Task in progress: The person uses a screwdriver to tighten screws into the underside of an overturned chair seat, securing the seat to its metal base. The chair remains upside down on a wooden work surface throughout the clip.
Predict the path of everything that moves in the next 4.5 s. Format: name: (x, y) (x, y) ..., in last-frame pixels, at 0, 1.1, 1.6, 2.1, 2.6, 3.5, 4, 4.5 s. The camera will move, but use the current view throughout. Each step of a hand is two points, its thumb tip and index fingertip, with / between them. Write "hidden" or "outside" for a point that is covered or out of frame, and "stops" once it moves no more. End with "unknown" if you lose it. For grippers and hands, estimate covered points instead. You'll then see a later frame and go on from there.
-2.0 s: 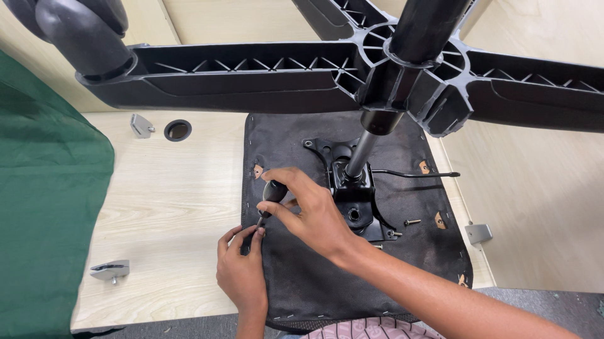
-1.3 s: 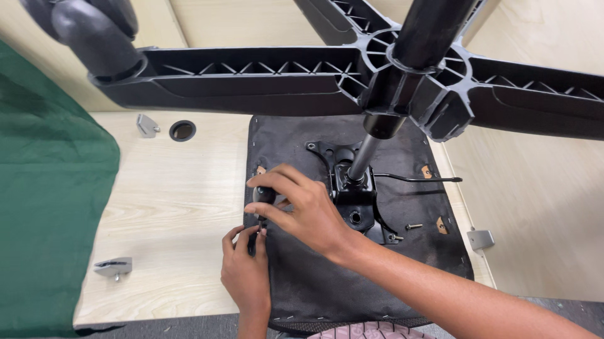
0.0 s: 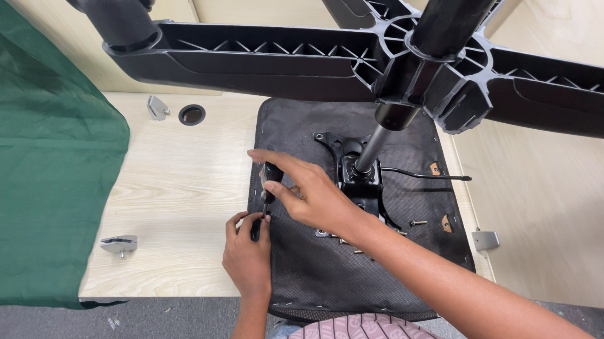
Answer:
black-handled screwdriver: (270, 184) (270, 181) (265, 187) (268, 186) (263, 188) stops
right hand: (261, 184)/(248, 148) (266, 186)/(258, 164) (270, 183)/(252, 164) (270, 182)/(262, 165) (269, 181)/(258, 156) (265, 181)/(255, 160) (258, 185)/(252, 162) (253, 192)/(249, 168)

